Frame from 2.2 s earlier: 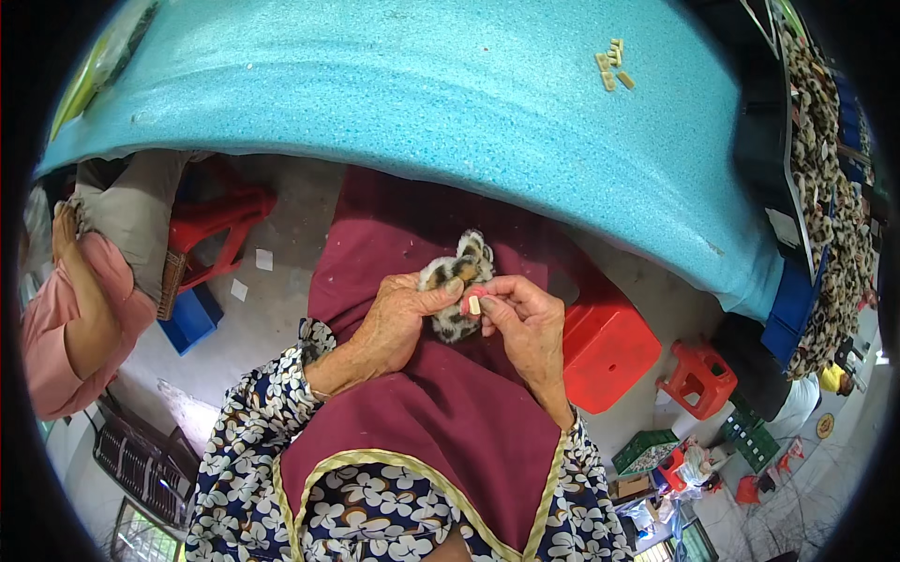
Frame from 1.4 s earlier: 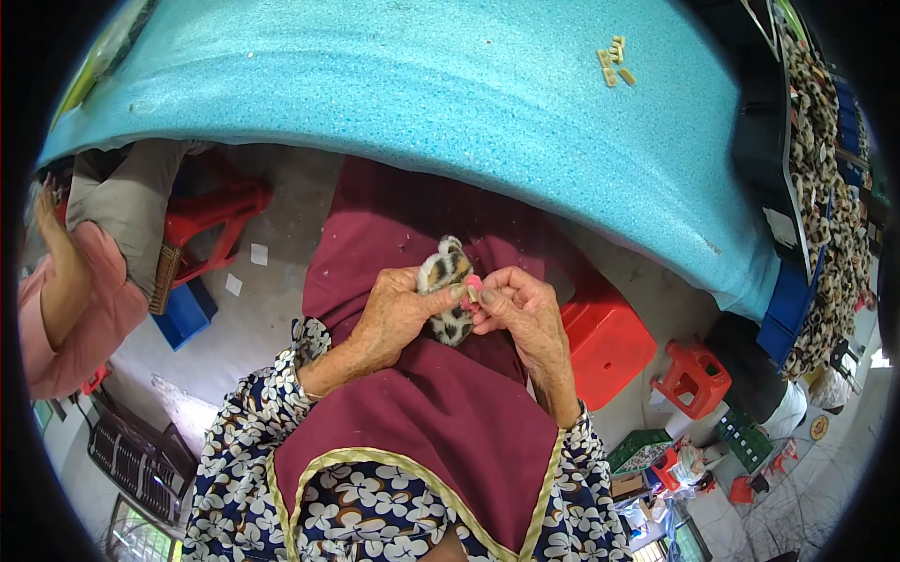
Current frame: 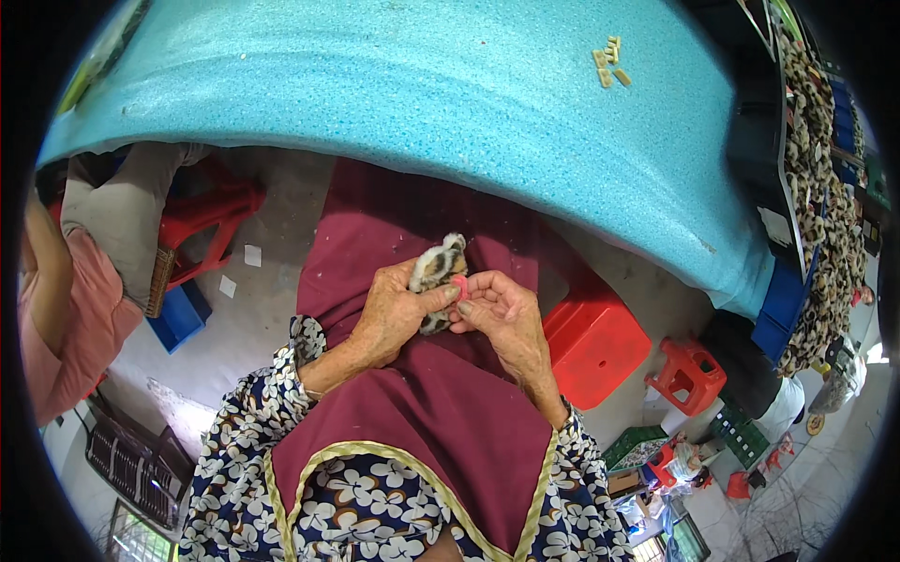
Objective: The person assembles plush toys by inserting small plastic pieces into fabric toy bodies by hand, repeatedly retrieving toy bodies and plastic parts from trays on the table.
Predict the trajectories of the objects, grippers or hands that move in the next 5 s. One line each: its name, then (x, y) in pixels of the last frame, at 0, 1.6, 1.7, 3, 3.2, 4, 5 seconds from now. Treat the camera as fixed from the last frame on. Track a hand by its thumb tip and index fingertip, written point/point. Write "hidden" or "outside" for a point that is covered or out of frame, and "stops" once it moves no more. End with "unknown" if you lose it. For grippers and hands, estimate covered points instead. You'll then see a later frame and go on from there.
spotted plush toy with pink patch: (440, 281) (463, 324) (465, 321) (462, 312) (465, 320) (488, 364) (561, 295)
small beige plastic piece: hidden hidden hidden (485, 290) (479, 294) (494, 342) hidden
left hand: (457, 291)/(461, 274) (467, 342)/(474, 318) (471, 337)/(475, 318) (481, 307)/(459, 273) (472, 327)/(434, 294) (493, 366)/(492, 330) (479, 343)/(475, 326)
right hand: (460, 301)/(462, 290) (489, 313)/(490, 308) (490, 312)/(491, 308) (497, 296)/(491, 280) (497, 295)/(490, 292) (520, 338)/(507, 323) (607, 273)/(614, 260)

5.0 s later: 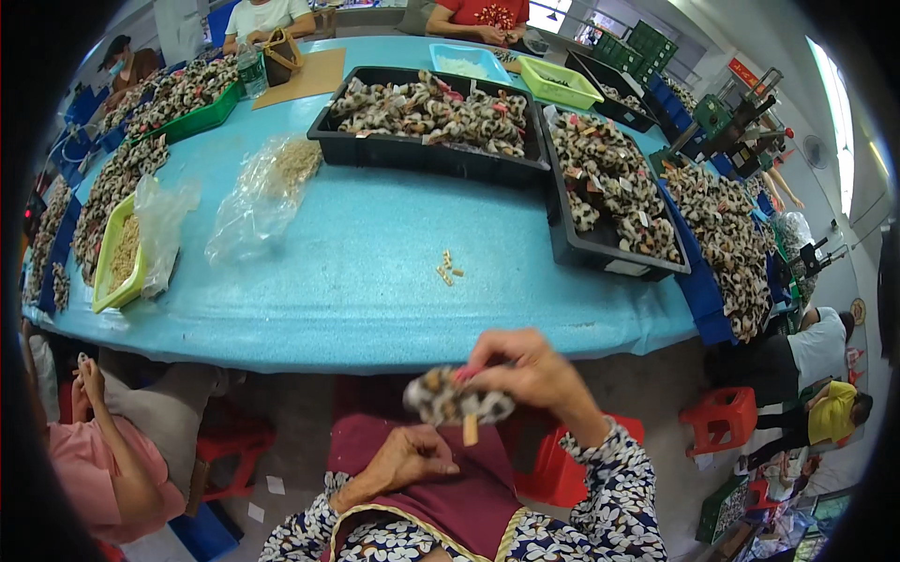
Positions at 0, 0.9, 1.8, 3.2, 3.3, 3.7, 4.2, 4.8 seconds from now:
spotted plush toy with pink patch: (456, 398) (634, 234) hidden hidden hidden hidden hidden hidden
spotted plush toy with pink patch: hidden hidden (623, 189) (414, 360) (412, 373) (391, 359) (424, 382) (409, 388)
left hand: (455, 468)/(449, 460) (244, 488)/(257, 473) (380, 547)/(354, 475) (393, 361)/(415, 327) (397, 392)/(418, 351) (383, 349)/(394, 333) (421, 378)/(428, 357) (389, 380)/(409, 360)
right hand: (473, 376)/(474, 368) (653, 230)/(650, 227) (607, 205)/(603, 193) (414, 320)/(406, 311) (410, 332)/(410, 320) (431, 327)/(415, 323) (412, 308)/(431, 339) (402, 327)/(411, 348)

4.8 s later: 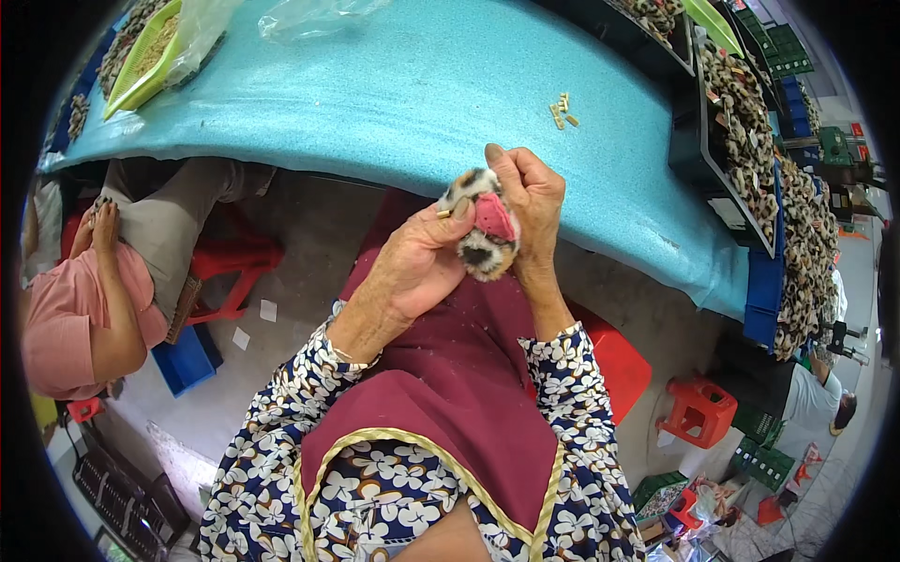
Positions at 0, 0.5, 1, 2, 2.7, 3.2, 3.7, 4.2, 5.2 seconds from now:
spotted plush toy with pink patch: (482, 223) (466, 261) (443, 300) (438, 300) (447, 314) (447, 303) (405, 300) (407, 288) (436, 291)
small beige plastic piece: (572, 121) (572, 121) (572, 121) (572, 121) (572, 121) (572, 121) (572, 121) (572, 121) (613, 182)
left hand: (463, 205)/(492, 189) (448, 255)/(473, 233) (453, 297)/(464, 312) (422, 276)/(441, 280) (445, 335)/(451, 316) (446, 308)/(453, 292) (410, 301)/(421, 283) (400, 287)/(412, 273) (435, 277)/(446, 275)
right hand: (495, 148)/(494, 178) (482, 194)/(461, 207) (433, 238)/(456, 267) (451, 240)/(448, 245) (460, 326)/(466, 330) (459, 312)/(458, 324) (432, 221)/(429, 217) (589, 135)/(590, 125) (610, 184)/(615, 172)

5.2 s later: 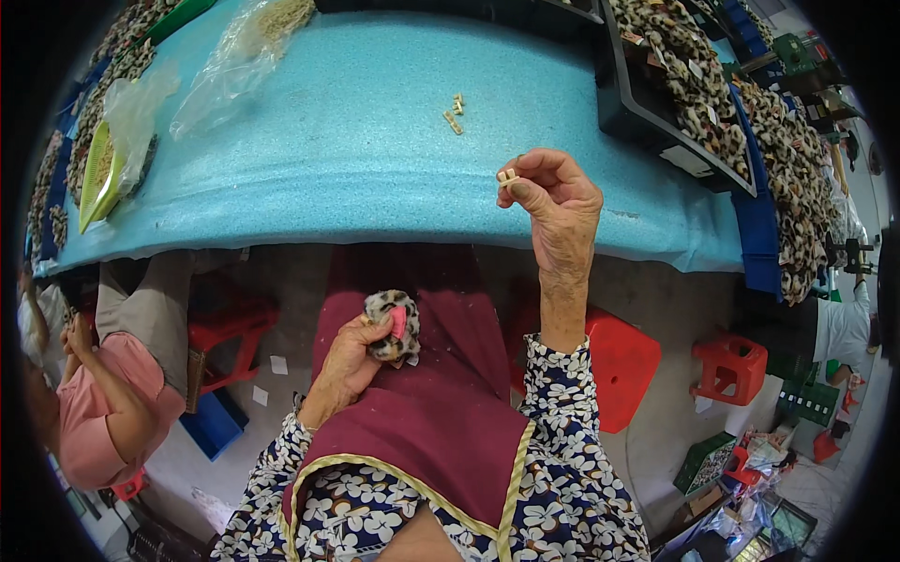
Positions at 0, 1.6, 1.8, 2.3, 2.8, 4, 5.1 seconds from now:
spotted plush toy with pink patch: (392, 326) (448, 334) (449, 334) (451, 337) (451, 337) (401, 361) (346, 419)
small beige plastic piece: (508, 177) (464, 339) (464, 345) (464, 344) (464, 346) hidden hidden
left hand: (387, 313)/(400, 308) (456, 335)/(444, 353) (454, 334)/(443, 353) (451, 342)/(443, 355) (465, 354)/(463, 348) (381, 376)/(389, 348) (336, 426)/(323, 414)
right hand: (511, 179)/(517, 163) (474, 343)/(474, 339) (474, 346)/(474, 341) (473, 345)/(472, 340) (472, 348)/(471, 344) (403, 394)/(389, 334) (376, 451)/(366, 442)

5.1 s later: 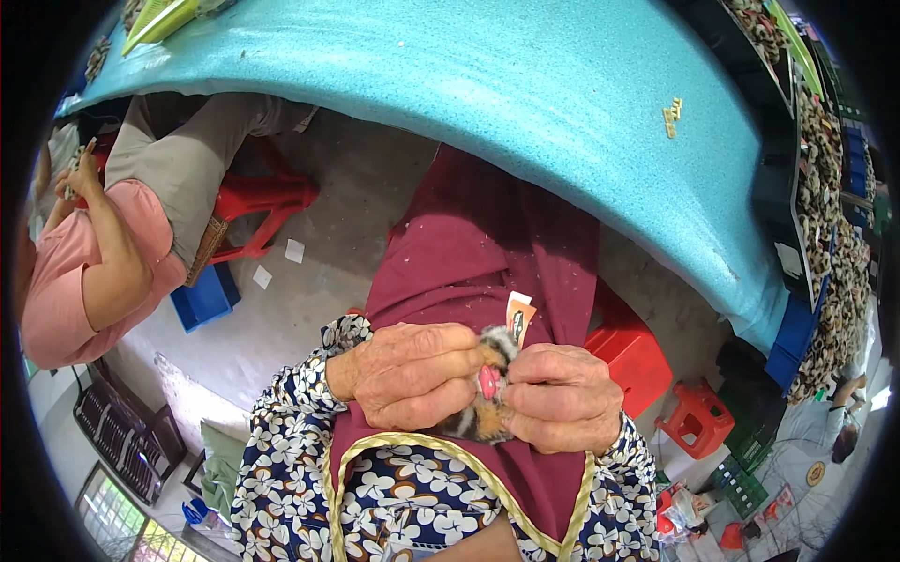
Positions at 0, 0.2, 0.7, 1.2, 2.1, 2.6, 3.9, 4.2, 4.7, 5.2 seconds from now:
spotted plush toy with pink patch: (488, 386) (490, 386) (514, 357) (462, 261) (464, 294) (488, 359) (545, 360) (548, 355) (542, 340) (555, 344)
left hand: (463, 389)/(466, 377) (473, 383)/(478, 369) (495, 353)/(526, 333) (455, 246)/(461, 245) (446, 286)/(452, 278) (472, 341)/(484, 320) (503, 372)/(522, 350) (520, 368)/(528, 356) (534, 361)/(525, 357) (542, 356)/(540, 335)
right hand: (508, 428)/(517, 421) (512, 426)/(515, 419) (528, 370)/(539, 372) (478, 254)/(483, 250) (478, 299)/(472, 275) (495, 343)/(502, 340) (530, 382)/(550, 335) (527, 381)/(548, 334) (523, 347)/(539, 315) (546, 352)/(553, 318)

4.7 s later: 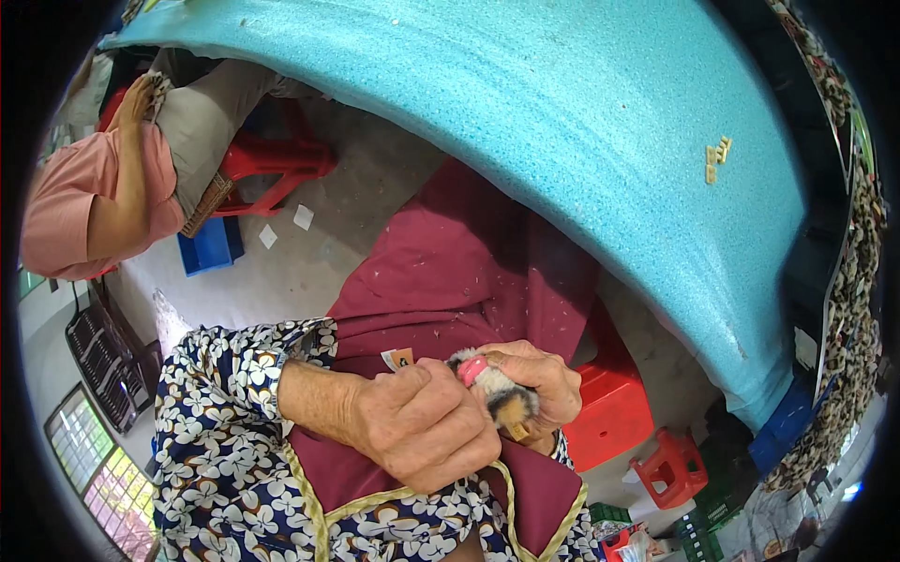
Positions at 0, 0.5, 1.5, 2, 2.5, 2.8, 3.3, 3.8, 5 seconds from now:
spotted plush toy with pink patch: (492, 391) (503, 400) (501, 401) (503, 410) (504, 411) (504, 405) (500, 410) (488, 340) (470, 194)
left hand: (478, 410)/(465, 406) (482, 411)/(483, 390) (476, 396)/(470, 372) (480, 403)/(489, 375) (484, 415)/(482, 380) (481, 411)/(481, 380) (482, 414)/(478, 365) (474, 346)/(471, 307) (459, 180)/(451, 188)
right hand: (469, 391)/(494, 362) (494, 403)/(512, 368) (477, 401)/(509, 372) (482, 411)/(508, 379) (479, 421)/(508, 381) (472, 411)/(513, 376) (502, 394)/(507, 386) (462, 346)/(497, 311) (489, 194)/(492, 184)

